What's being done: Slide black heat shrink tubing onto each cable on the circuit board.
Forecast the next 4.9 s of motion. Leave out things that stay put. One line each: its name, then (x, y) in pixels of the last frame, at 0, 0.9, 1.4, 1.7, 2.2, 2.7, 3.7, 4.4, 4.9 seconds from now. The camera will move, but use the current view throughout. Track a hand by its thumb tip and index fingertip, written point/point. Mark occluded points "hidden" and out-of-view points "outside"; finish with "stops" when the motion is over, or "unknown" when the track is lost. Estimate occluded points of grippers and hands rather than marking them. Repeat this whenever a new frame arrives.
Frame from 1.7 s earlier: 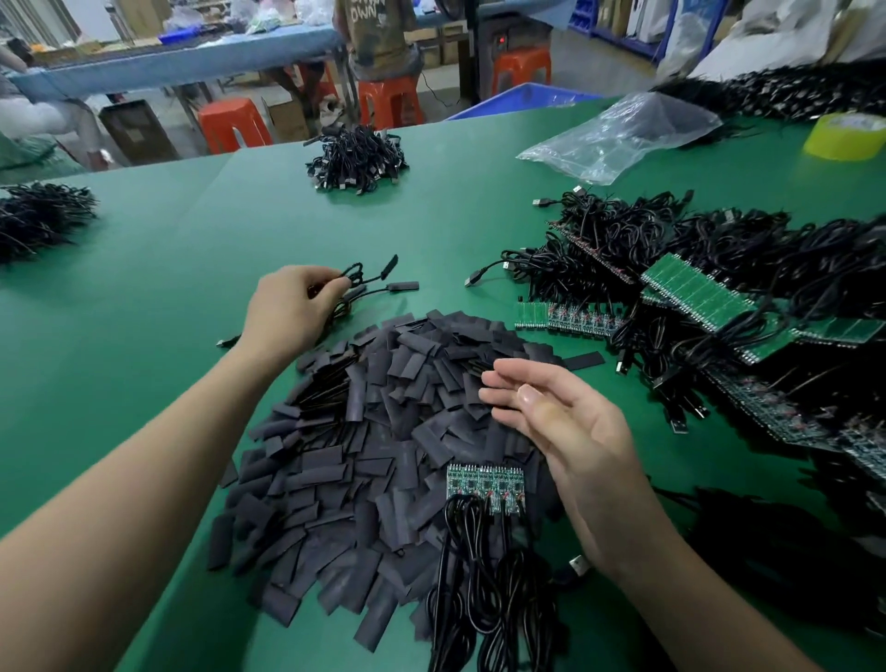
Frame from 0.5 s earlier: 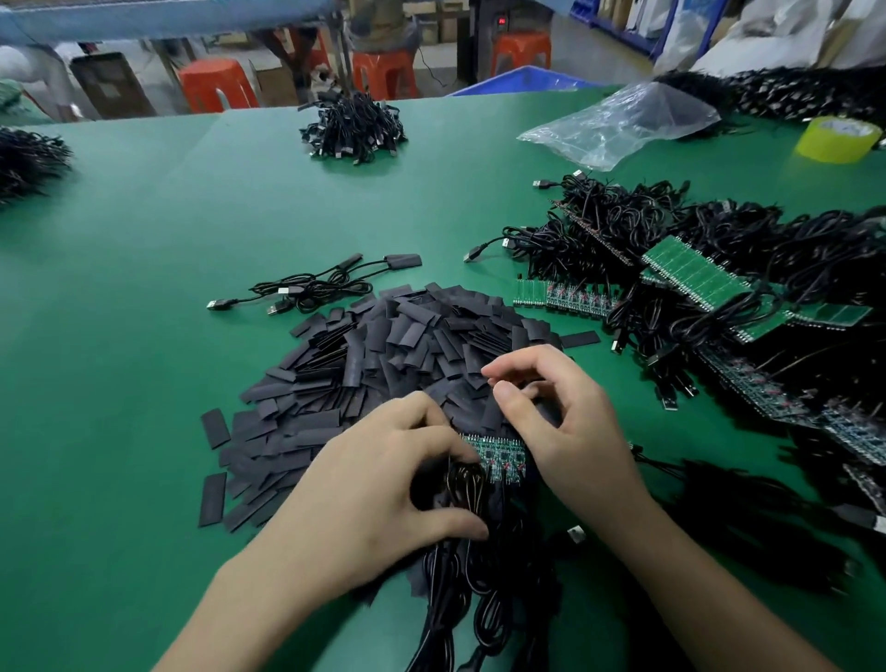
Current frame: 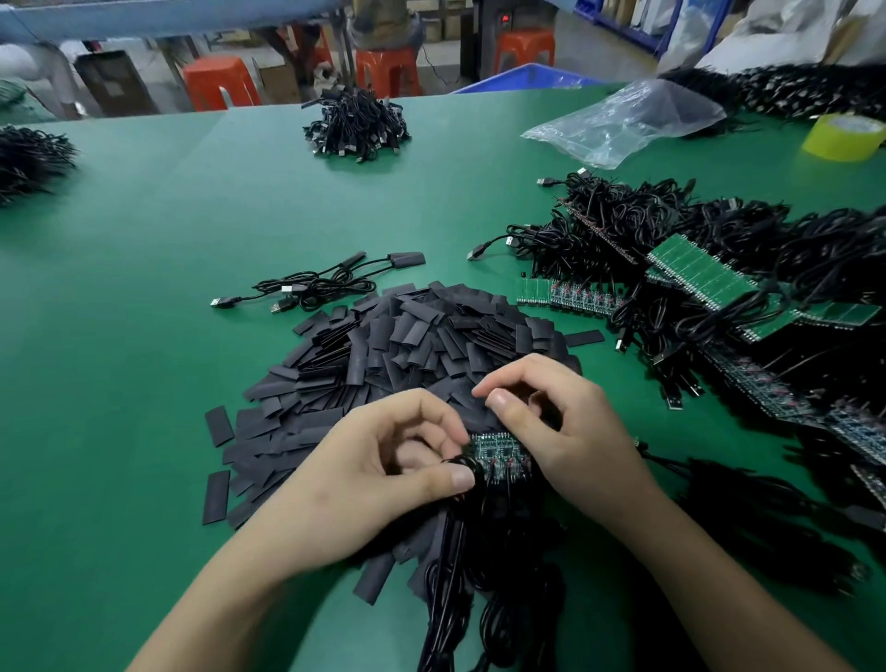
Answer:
circuit board strip with black cables: (489, 506) (477, 491) (479, 491) (484, 496) (482, 505) (474, 502) stops
black USB cable with small circuit board: hidden hidden hidden (434, 513) (403, 481) (535, 420) (478, 415) (476, 409) (469, 432)
black heat shrink sleeve: hidden hidden hidden hidden hidden hidden (390, 393) (416, 404) (432, 423)
left hand: (472, 480)/(464, 454) (461, 438)/(441, 431) (454, 444)/(455, 458) (464, 441)/(459, 451) (409, 401)/(396, 426) (386, 388)/(373, 369) (389, 408)/(385, 382) (420, 412)/(419, 386) (422, 425)/(436, 398)
right hand: (494, 393)/(478, 399) (477, 420)/(478, 432) (469, 432)/(464, 438) (463, 436)/(457, 439) (464, 434)/(451, 421) (559, 341)/(534, 375) (475, 399)/(473, 454) (476, 401)/(508, 456) (467, 427)/(514, 467)

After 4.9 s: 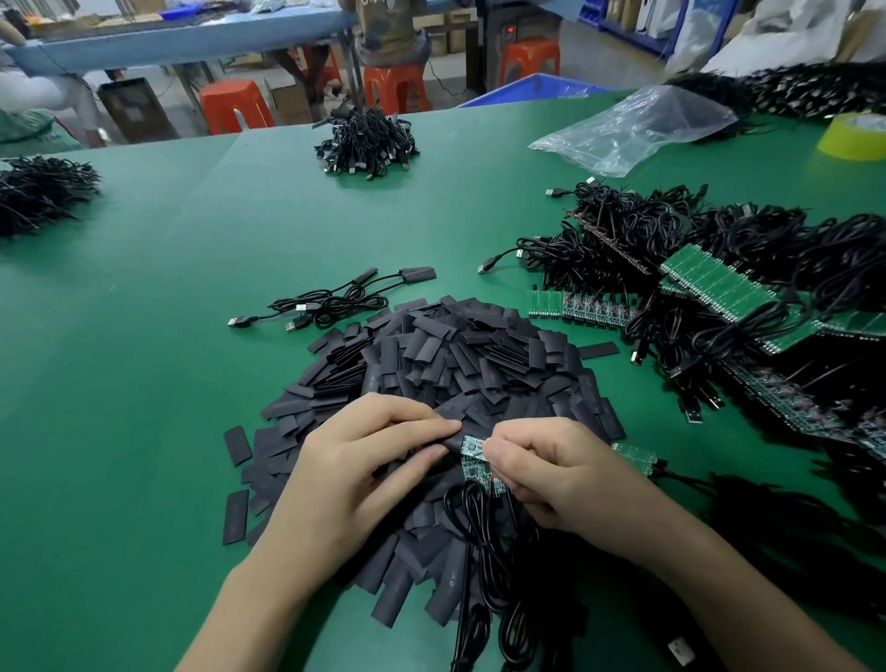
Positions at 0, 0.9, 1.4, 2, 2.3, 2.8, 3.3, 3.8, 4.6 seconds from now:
black heat shrink sleeve: (447, 442) (454, 456) (453, 451) (453, 451) (457, 459) (446, 452) (452, 460) (450, 454) (452, 434)
left hand: (437, 444)/(451, 417) (459, 457)/(462, 432) (459, 456)/(457, 431) (459, 458)/(459, 430) (470, 465)/(470, 442) (459, 459)/(457, 433) (468, 466)/(466, 442) (465, 461)/(462, 432) (465, 446)/(443, 397)
right hand: (482, 446)/(531, 487) (483, 452)/(527, 494) (482, 451)/(526, 494) (486, 451)/(526, 495) (479, 457)/(510, 503) (486, 455)/(504, 488) (482, 462)/(498, 497) (483, 452)/(489, 479) (485, 442)/(485, 469)

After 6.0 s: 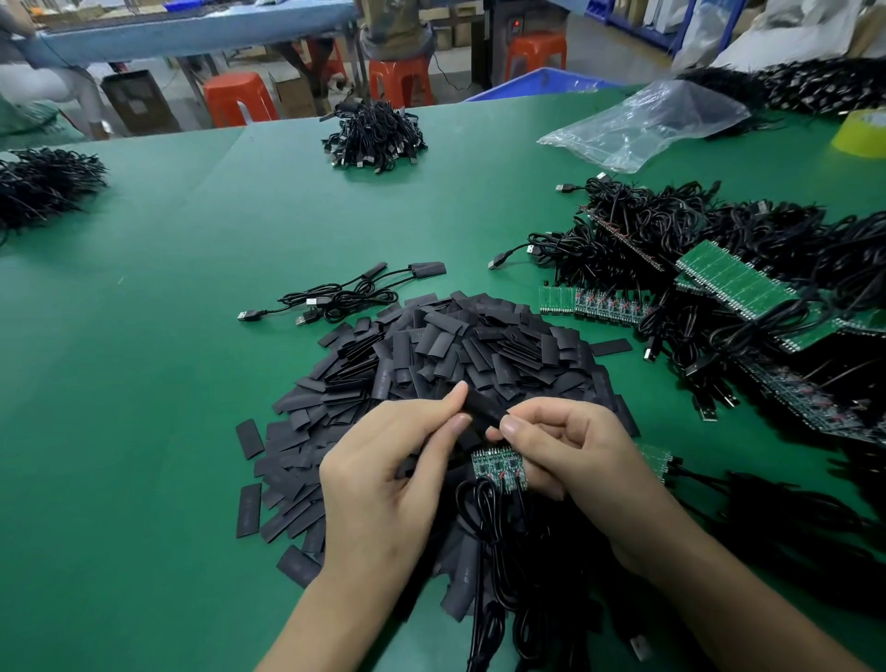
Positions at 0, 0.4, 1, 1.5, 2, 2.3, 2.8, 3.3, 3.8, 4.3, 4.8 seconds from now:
circuit board strip with black cables: (505, 518) (505, 518) (505, 518) (505, 518) (505, 518) (505, 518) (512, 517) (517, 503) (520, 495) (545, 509) (516, 534)
black USB cable with small circuit board: (503, 421) (498, 424) (500, 426) (535, 461) (359, 239) (360, 245) (332, 289) stops
black USB cable with small circuit board: hidden hidden hidden hidden hidden hidden hidden hidden (490, 504) (454, 517) (458, 514)
black heat shrink sleeve: (482, 407) (477, 408) (482, 406) (501, 364) (382, 191) (387, 219) (377, 271) stops
left hand: (457, 420)/(457, 390) (448, 418)/(446, 392) (460, 419)/(454, 382) (508, 397)/(509, 405) (363, 206)/(374, 211) (370, 229)/(375, 222) (501, 430)/(478, 443) (497, 439)/(496, 419) (510, 453)/(496, 471) (447, 426)/(450, 423) (469, 434)/(465, 430)
right hand: (501, 422)/(486, 442) (498, 427)/(486, 447) (497, 427)/(486, 448) (518, 408)/(514, 431) (547, 388)/(533, 392) (524, 408)/(516, 420) (501, 454)/(517, 444) (513, 424)/(515, 425) (502, 438)/(496, 434) (511, 449)/(508, 448) (468, 467)/(454, 477)

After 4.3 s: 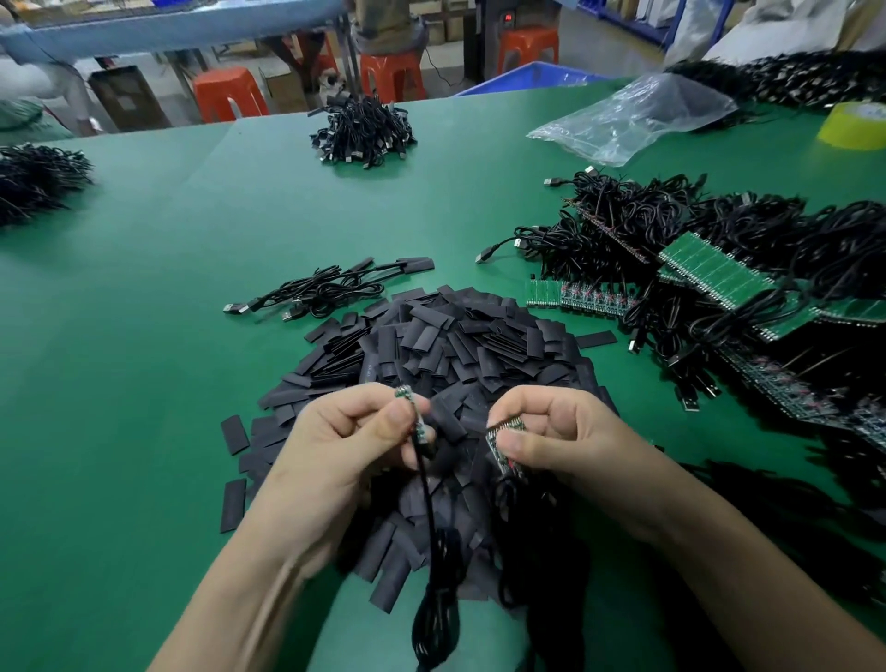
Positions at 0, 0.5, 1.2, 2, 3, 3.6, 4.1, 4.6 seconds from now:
circuit board strip with black cables: (526, 499) (496, 523) (488, 522) stops
black USB cable with small circuit board: (429, 506) (436, 504) (507, 403) (515, 419) (487, 416) (476, 438) stops
black heat shrink sleeve: hidden hidden (411, 430) (450, 448) (432, 421) (450, 443) stops
left hand: (419, 415)/(428, 414) (447, 425)/(443, 420) (434, 443)/(422, 402) (478, 455)/(463, 418) (441, 434)/(433, 404) (456, 451)/(453, 420) stops
right hand: (490, 439)/(487, 438) (447, 457)/(435, 468) (504, 396)/(515, 445) (472, 433)/(485, 455) (496, 404)/(502, 452) (476, 429)/(495, 474) (484, 432)/(478, 472) (481, 427)/(492, 452)

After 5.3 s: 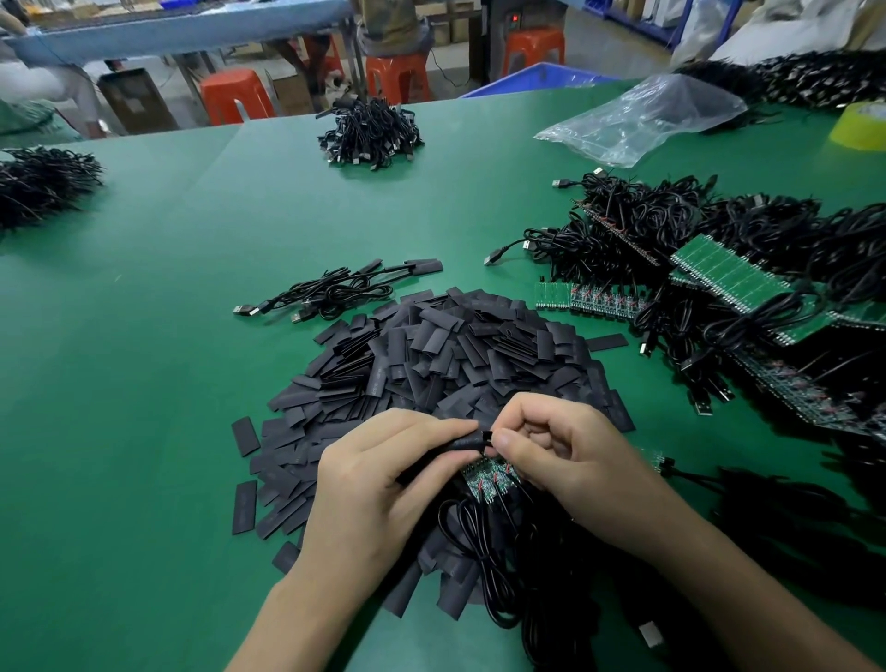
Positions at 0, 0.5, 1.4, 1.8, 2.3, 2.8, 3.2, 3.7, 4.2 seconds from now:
black USB cable with small circuit board: (489, 439) (487, 442) (486, 443) (494, 431) (486, 433) (477, 434) (567, 427) (446, 363) (364, 295)
black heat shrink sleeve: (464, 442) (466, 447) (466, 443) (463, 417) (461, 409) (448, 403) (559, 301) (582, 289) (426, 253)
left hand: (467, 449)/(468, 422) (469, 452)/(469, 425) (475, 453)/(472, 422) (462, 432)/(436, 396) (481, 442)/(442, 377) (457, 431)/(430, 370) (569, 463)/(575, 405) (453, 352)/(475, 337) (410, 295)/(406, 296)
right hand: (491, 437)/(491, 461) (491, 443)/(494, 467) (489, 445)/(494, 468) (490, 431)/(488, 457) (491, 433)/(489, 458) (486, 445)/(475, 447) (566, 360)/(546, 354) (569, 357)/(550, 352) (480, 468)/(486, 444)

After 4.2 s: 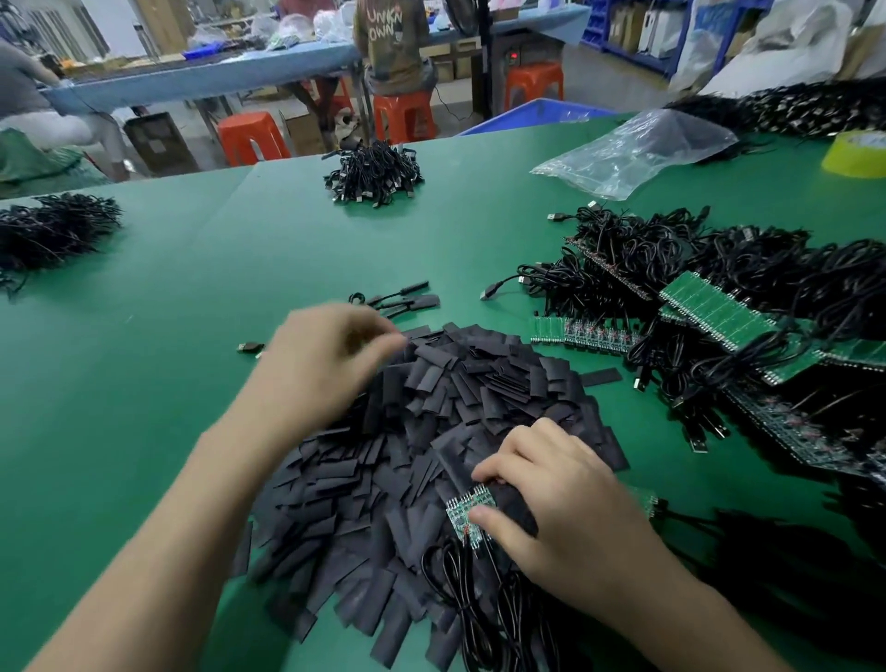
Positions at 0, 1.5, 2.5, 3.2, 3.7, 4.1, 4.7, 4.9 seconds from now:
circuit board strip with black cables: (487, 565) (494, 528) (502, 579) stops
black USB cable with small circuit board: hidden (466, 532) (565, 446) (634, 408) (510, 442) (501, 469) (500, 475) (498, 482)
black heat shrink sleeve: hidden hidden hidden (411, 452) (429, 454) (440, 450) (444, 457) (442, 457)
left hand: (401, 337)/(398, 337) (478, 481)/(479, 489) (377, 460)/(397, 455) (403, 445)/(412, 453) (448, 468)/(450, 439) (442, 457)/(458, 420) stops
right hand: (469, 512)/(477, 486) (483, 485)/(485, 481) (571, 394)/(542, 429) (592, 381)/(583, 409) (493, 456)/(487, 448) (501, 452)/(499, 478) (495, 449)/(507, 489) (488, 455)/(507, 499)

